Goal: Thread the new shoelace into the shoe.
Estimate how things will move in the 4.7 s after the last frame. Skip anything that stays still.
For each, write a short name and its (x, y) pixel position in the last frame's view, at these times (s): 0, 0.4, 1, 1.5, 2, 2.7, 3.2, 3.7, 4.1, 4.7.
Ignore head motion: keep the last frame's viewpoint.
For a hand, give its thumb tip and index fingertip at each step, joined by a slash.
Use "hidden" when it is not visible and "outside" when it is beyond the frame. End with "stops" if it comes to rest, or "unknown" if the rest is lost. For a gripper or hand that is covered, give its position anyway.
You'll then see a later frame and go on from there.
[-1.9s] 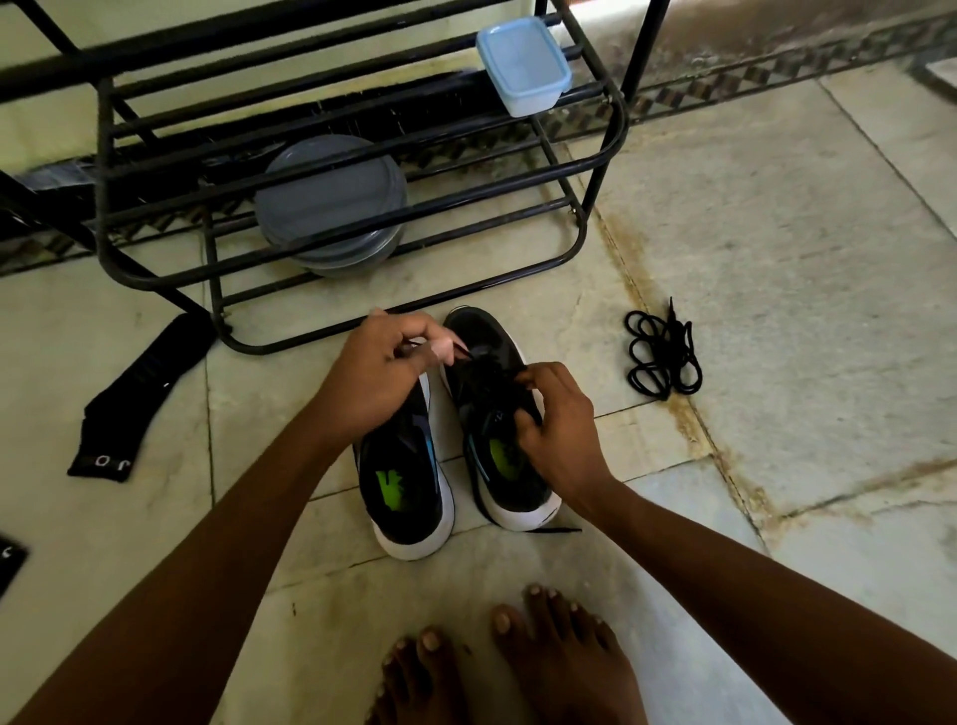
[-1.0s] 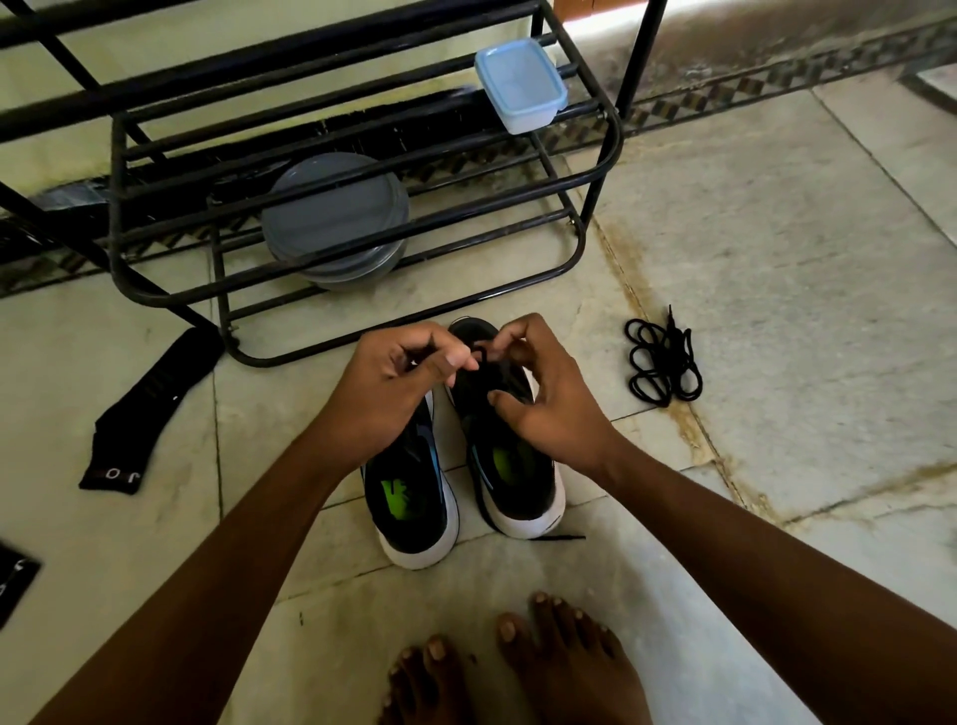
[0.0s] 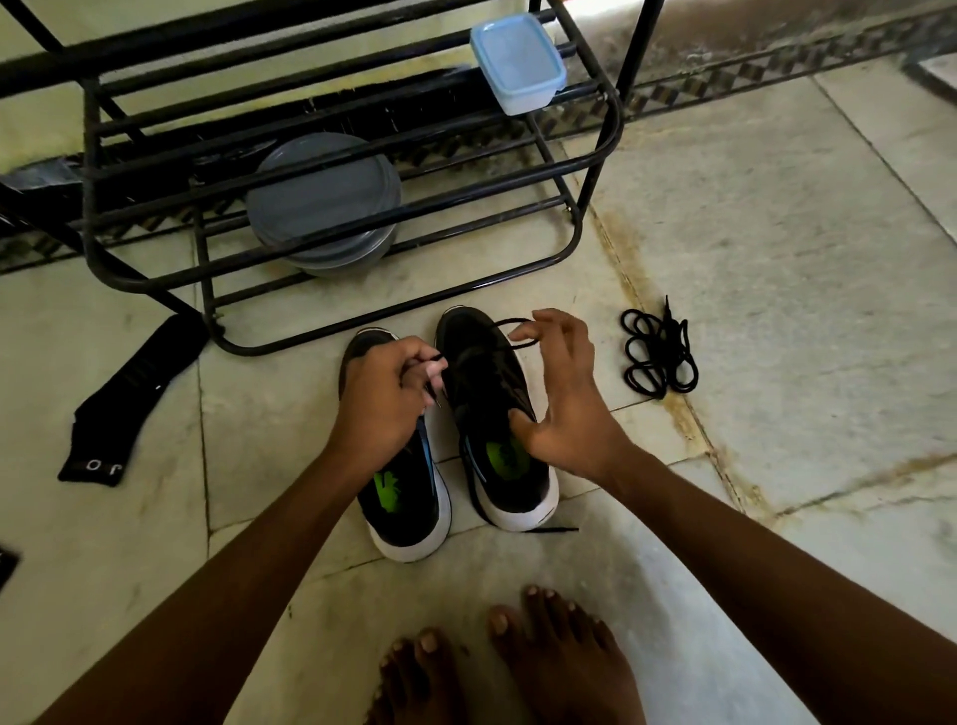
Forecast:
black shoelace: (481, 341) (470, 363) (474, 369) (475, 371) (474, 378) (477, 383) (503, 393) (502, 384) (517, 436) (443, 436)
left hand: (429, 362)/(442, 367) (451, 399)/(456, 377) (455, 397)/(468, 382) (462, 399)/(469, 381) (472, 400)/(465, 382) (489, 423)/(473, 383) (481, 423)/(475, 393) (483, 424)/(479, 380) (484, 460)/(490, 442) (373, 482)/(390, 474)
right hand: (514, 417)/(512, 343) (498, 425)/(484, 409) (504, 417)/(495, 406) (491, 414)/(486, 403) (488, 413)/(482, 401) (496, 400)/(498, 402) (518, 324)/(538, 331) (523, 349)/(535, 369) (504, 388)/(530, 423) (508, 436)/(476, 421)

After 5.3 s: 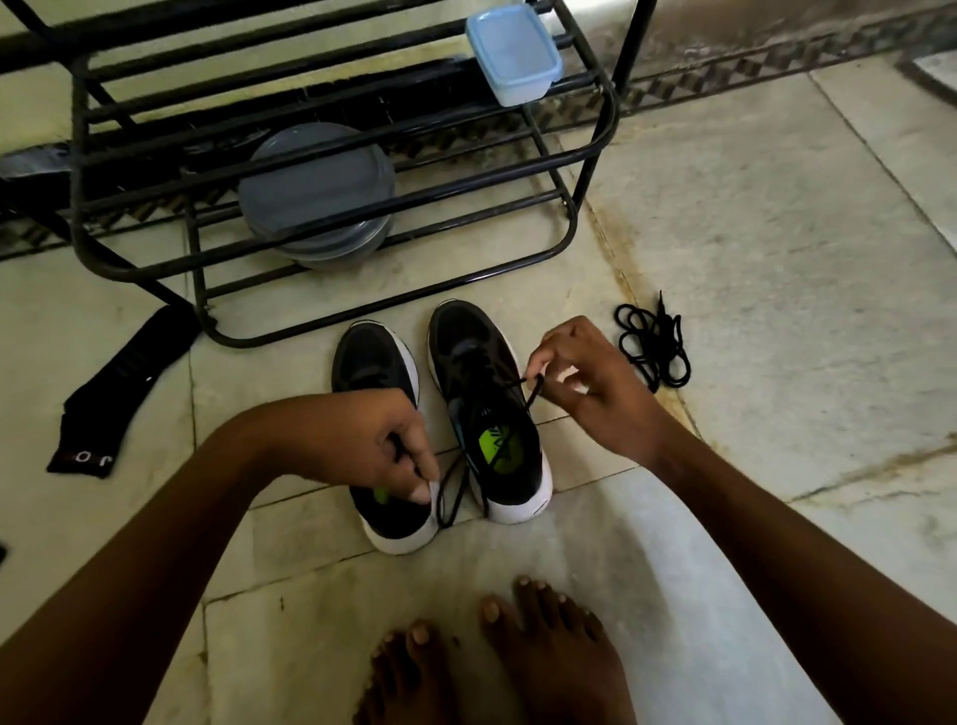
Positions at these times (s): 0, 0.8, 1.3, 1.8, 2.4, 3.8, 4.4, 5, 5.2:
black shoelace: (496, 426) (516, 343) (518, 357) (503, 365) (500, 369) (476, 408) (466, 374) (466, 358) (469, 378)
left hand: (425, 494)/(440, 485) (480, 315)/(487, 308) (488, 361)/(485, 340) (495, 394)/(492, 387) (498, 394)/(491, 385) (449, 429)/(463, 421) (418, 365)/(431, 361) (421, 392)/(420, 388) (447, 380)/(435, 385)
right hand: (540, 383)/(527, 378) (567, 365)/(564, 375) (545, 372)/(533, 371) (508, 373)/(507, 381) (502, 382)/(518, 382) (514, 411)/(507, 383) (504, 355)/(510, 337) (508, 323)/(525, 324) (506, 381)/(518, 387)

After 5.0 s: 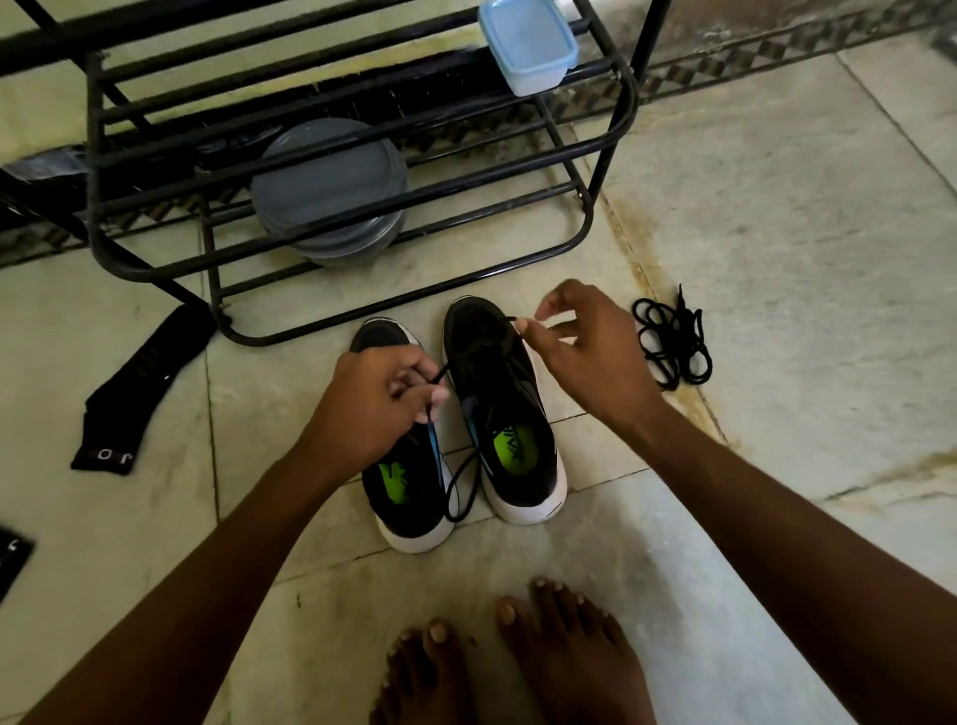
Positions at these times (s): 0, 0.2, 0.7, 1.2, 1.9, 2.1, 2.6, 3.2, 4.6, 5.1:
black shoelace: (481, 356) (484, 375) (476, 389) (479, 392) (481, 400) (483, 401) (484, 404) (492, 393) (487, 463) (455, 452)
left hand: (435, 390)/(435, 386) (462, 378)/(450, 383) (483, 384)/(467, 380) (487, 386)/(469, 383) (492, 390)/(477, 391) (496, 394)/(486, 396) (487, 409)/(484, 390) (487, 418)/(484, 398) (463, 477)/(471, 467) (393, 486)/(420, 484)
right hand: (524, 320)/(541, 320) (522, 379)/(535, 385) (515, 425)/(507, 421) (507, 419)/(506, 415) (498, 413)/(495, 402) (494, 409)/(489, 401) (494, 415)/(497, 409) (533, 376)/(524, 381) (512, 441)/(539, 458) (496, 457)/(524, 445)

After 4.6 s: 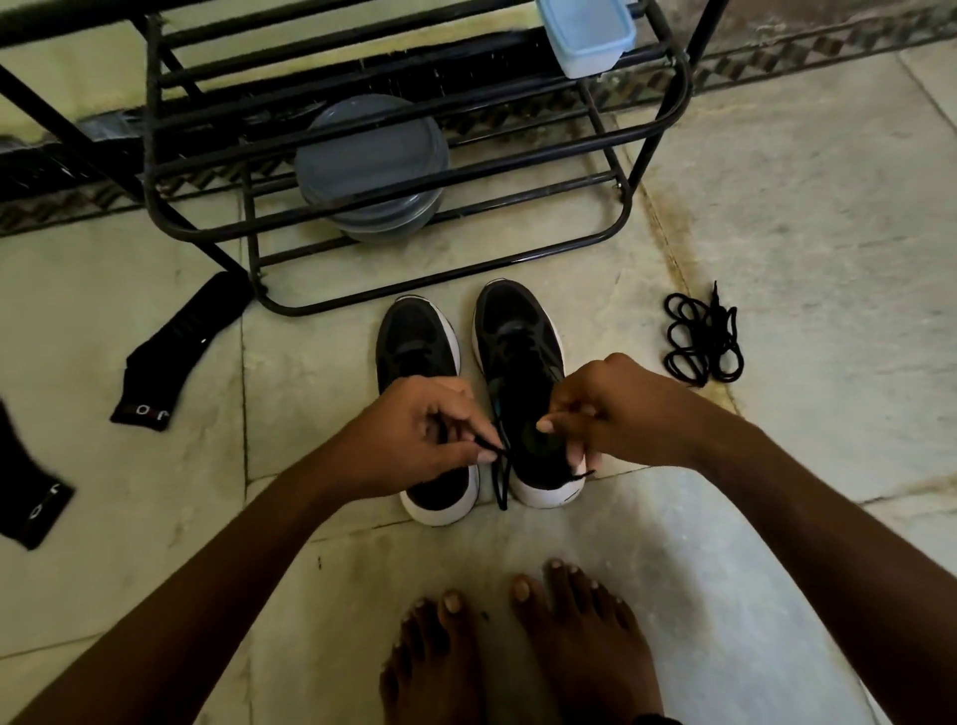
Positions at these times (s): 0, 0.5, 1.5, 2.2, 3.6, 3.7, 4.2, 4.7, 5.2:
black shoelace: (516, 441) (483, 429) (561, 370) (576, 356) (553, 349) (552, 350) (551, 353) stops
left hand: (492, 452)/(501, 443) (421, 458)/(447, 457) (499, 381)/(533, 360) (546, 329)/(552, 315) (542, 386)/(541, 373) (541, 386)/(540, 373) stops
right hand: (541, 422)/(567, 440) (522, 438)/(552, 427) (596, 341)/(584, 342) (612, 422)/(608, 434) (565, 365)/(567, 351) (562, 368)/(567, 351) stops

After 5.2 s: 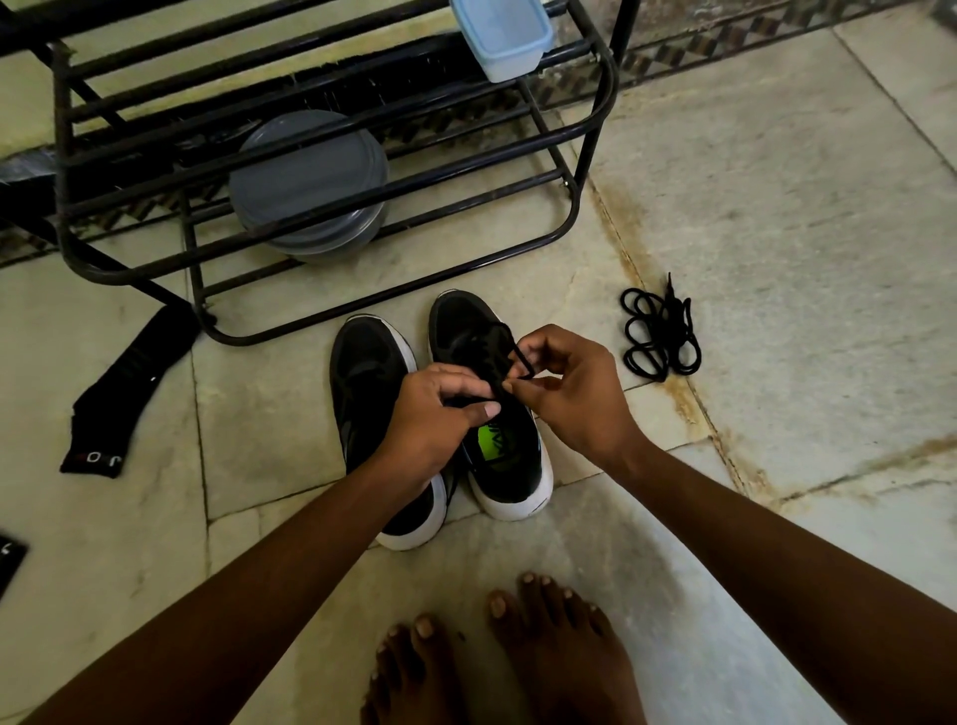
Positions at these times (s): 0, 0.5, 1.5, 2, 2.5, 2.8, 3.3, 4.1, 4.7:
black shoelace: (504, 369) (504, 370) (489, 414) (477, 417) (462, 427) (462, 427) (477, 403) (501, 380) (505, 380)
left hand: (498, 406)/(494, 389) (502, 398)/(494, 387) (472, 426)/(474, 442) (468, 426)/(472, 442) (450, 408)/(453, 417) (451, 401)/(461, 405) (461, 360)/(472, 381) (493, 417)/(487, 419) (465, 395)/(477, 377)
right hand: (512, 385)/(519, 361) (504, 391)/(513, 360) (518, 407)/(515, 374) (527, 410)/(536, 395) (481, 488)/(488, 466) (481, 467)/(482, 458) (493, 417)/(483, 404) (536, 359)/(534, 345) (544, 378)/(537, 367)

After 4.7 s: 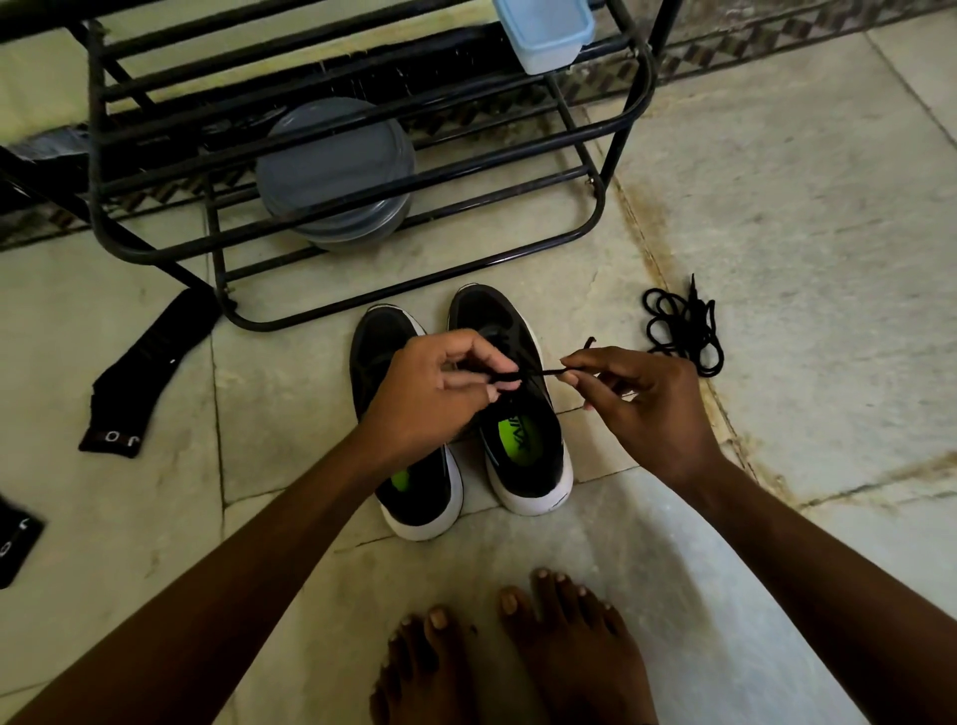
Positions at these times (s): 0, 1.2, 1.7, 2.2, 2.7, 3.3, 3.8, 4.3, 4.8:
black shoelace: (531, 374) (509, 391) (508, 392) (502, 403) (514, 399) (513, 376) (527, 379) (513, 375) (523, 382)
left hand: (490, 388)/(502, 370) (379, 413)/(381, 411) (367, 427)/(372, 425) (430, 433)/(437, 403) (468, 394)/(474, 395) (489, 347)/(502, 365) (509, 380)/(519, 372) (489, 379)/(502, 371) (524, 394)/(508, 373)
right hand: (570, 374)/(564, 362) (643, 340)/(633, 343) (661, 344)/(645, 344) (587, 371)/(579, 351) (559, 396)/(554, 388) (540, 370)/(538, 388) (535, 350)/(547, 362) (533, 364)/(533, 366) (529, 372)/(535, 369)

